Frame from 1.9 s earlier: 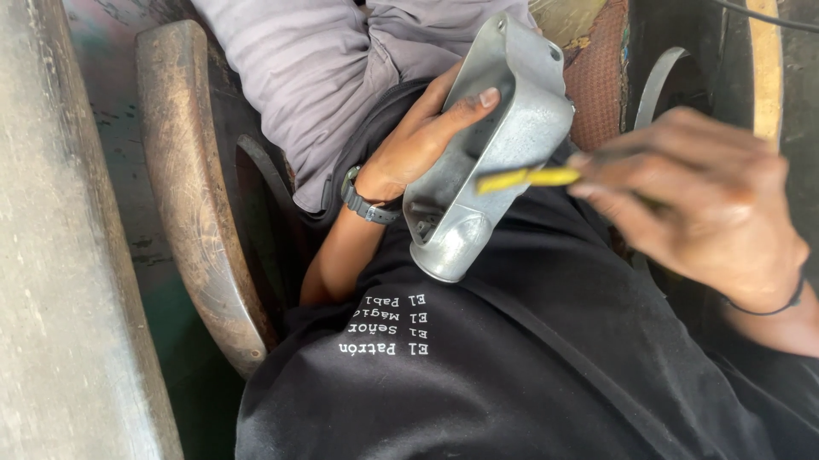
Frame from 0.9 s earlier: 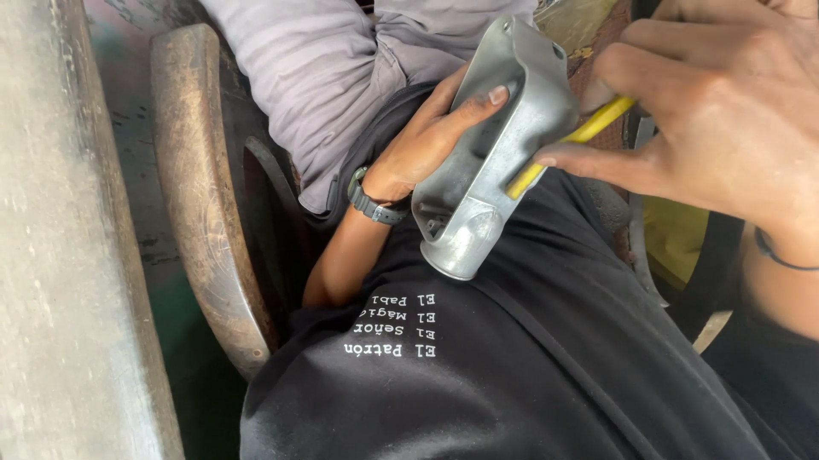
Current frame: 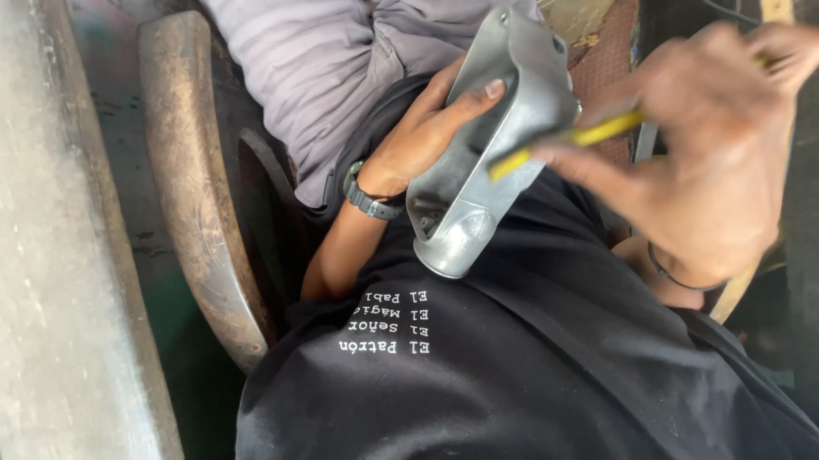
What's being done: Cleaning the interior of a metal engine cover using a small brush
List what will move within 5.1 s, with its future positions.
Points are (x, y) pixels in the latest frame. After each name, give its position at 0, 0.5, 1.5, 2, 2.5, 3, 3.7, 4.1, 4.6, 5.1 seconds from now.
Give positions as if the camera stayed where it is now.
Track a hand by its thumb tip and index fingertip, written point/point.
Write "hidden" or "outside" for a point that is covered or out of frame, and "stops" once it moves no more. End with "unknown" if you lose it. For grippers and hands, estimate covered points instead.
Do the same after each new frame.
small yellow brush: (630, 119) (648, 80) (640, 98) (576, 176) (613, 141) (586, 168) (602, 171) (584, 186) (598, 164) (618, 141)
right hand: (519, 144)/(608, 125) (557, 108)/(599, 80) (526, 105)/(595, 95) (503, 194)/(516, 183) (537, 131)/(568, 124) (504, 191)/(530, 174) (530, 179)/(548, 164) (511, 207)/(523, 191) (524, 177)/(546, 156) (548, 133)/(578, 127)

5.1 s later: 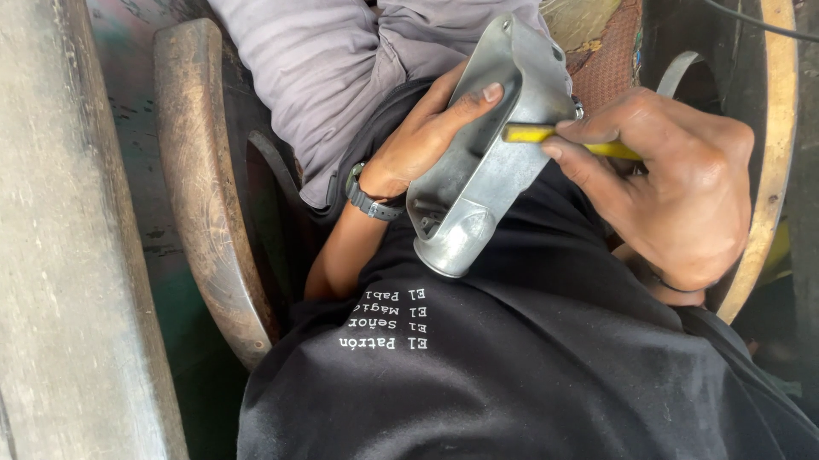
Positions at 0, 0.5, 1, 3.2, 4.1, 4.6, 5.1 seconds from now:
small yellow brush: (614, 148) (608, 162) (628, 102) (624, 9) (581, 15) (650, 42) (629, 62)
left hand: (500, 86)/(523, 65) (498, 90)/(519, 61) (487, 87)/(515, 31) (500, 101)/(512, 17) (496, 102)/(503, 19) (493, 107)/(501, 25) (497, 104)/(505, 17)
right hand: (546, 141)/(575, 135) (541, 164)/(564, 151) (554, 101)/(578, 87) outside/(706, 27) outside/(768, 5) (732, 8)/(710, 44) (616, 36)/(644, 49)

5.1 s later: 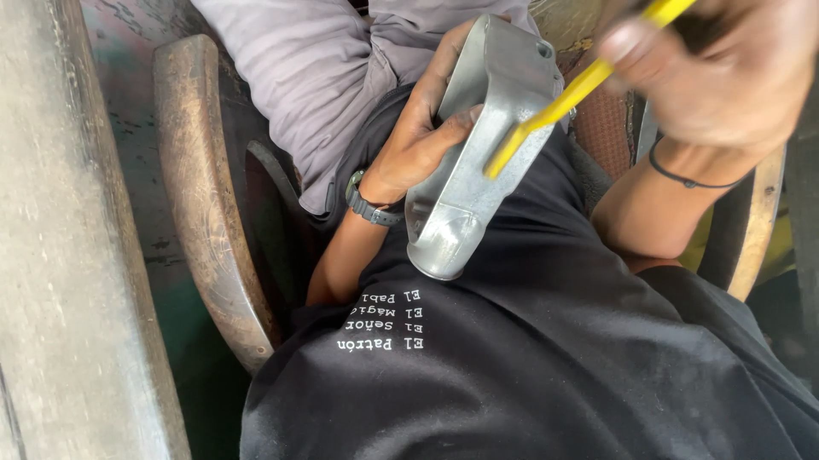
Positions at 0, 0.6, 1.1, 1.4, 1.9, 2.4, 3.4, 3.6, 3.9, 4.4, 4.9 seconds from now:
small yellow brush: (612, 60) (673, 61) (616, 99) (635, 89) (638, 88) (678, 55) (626, 71) (631, 64) (645, 49) (614, 73) (597, 81)
right hand: (597, 35)/(626, 47) (692, 26)/(691, 38) (591, 100)/(634, 73) (606, 82)/(651, 70) (612, 75)/(658, 70) outside/(710, 37) (619, 34)/(667, 27) (610, 28)/(640, 31) outside/(705, 7) (586, 42)/(632, 41) (567, 50)/(612, 49)

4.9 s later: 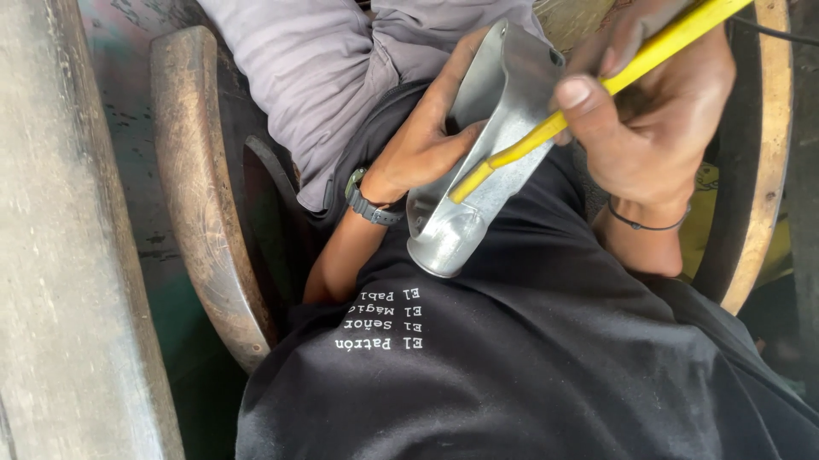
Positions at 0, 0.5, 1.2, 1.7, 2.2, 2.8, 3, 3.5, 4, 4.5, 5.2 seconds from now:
small yellow brush: (601, 89) (631, 73) (601, 84) (584, 95) (586, 93) (631, 63) (624, 65) (622, 69) (604, 87) (592, 87) (644, 60)
right hand: (572, 58)/(617, 58) (623, 32)/(672, 31) (576, 52)/(622, 48) (556, 67)/(602, 64) (554, 66)/(596, 64) (623, 27)/(676, 18) (615, 27)/(667, 20) (605, 34)/(647, 34) (586, 56)/(626, 51) (569, 58)/(611, 53) (649, 16)/(699, 14)

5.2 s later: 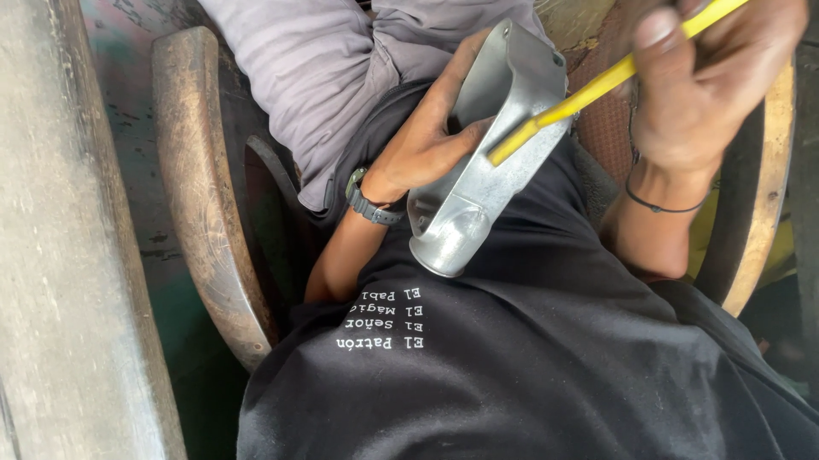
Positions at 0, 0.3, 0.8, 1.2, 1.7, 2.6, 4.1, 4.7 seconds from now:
small yellow brush: (644, 59) (593, 90) (607, 83) (591, 92) (601, 84) (647, 56) (627, 65) (600, 84)
right hand: (649, 15)/(699, 12) (569, 61)/(608, 57) (582, 57)/(621, 51) (565, 65)/(607, 59) (575, 58)/(612, 52) (638, 15)/(675, 22) (600, 40)/(630, 48) (573, 63)/(606, 55)

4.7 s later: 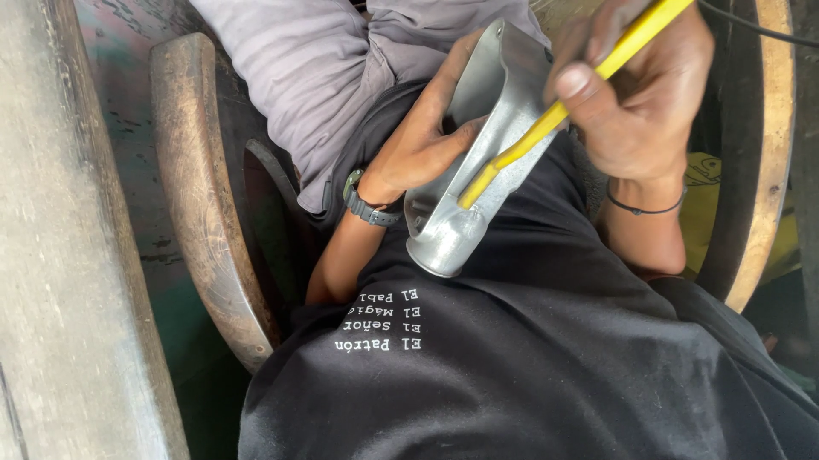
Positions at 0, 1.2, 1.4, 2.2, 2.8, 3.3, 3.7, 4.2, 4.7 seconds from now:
small yellow brush: (591, 83) (606, 77) (618, 67) (605, 78) (623, 62) (629, 56) (633, 58) (625, 60) (633, 58)
right hand: (564, 63)/(597, 54) (579, 56)/(608, 54) (598, 41)/(624, 44) (584, 55)/(613, 50) (601, 35)/(627, 38) (608, 25)/(635, 32) (611, 28)/(638, 37) (602, 33)/(626, 54) (611, 32)/(635, 42)

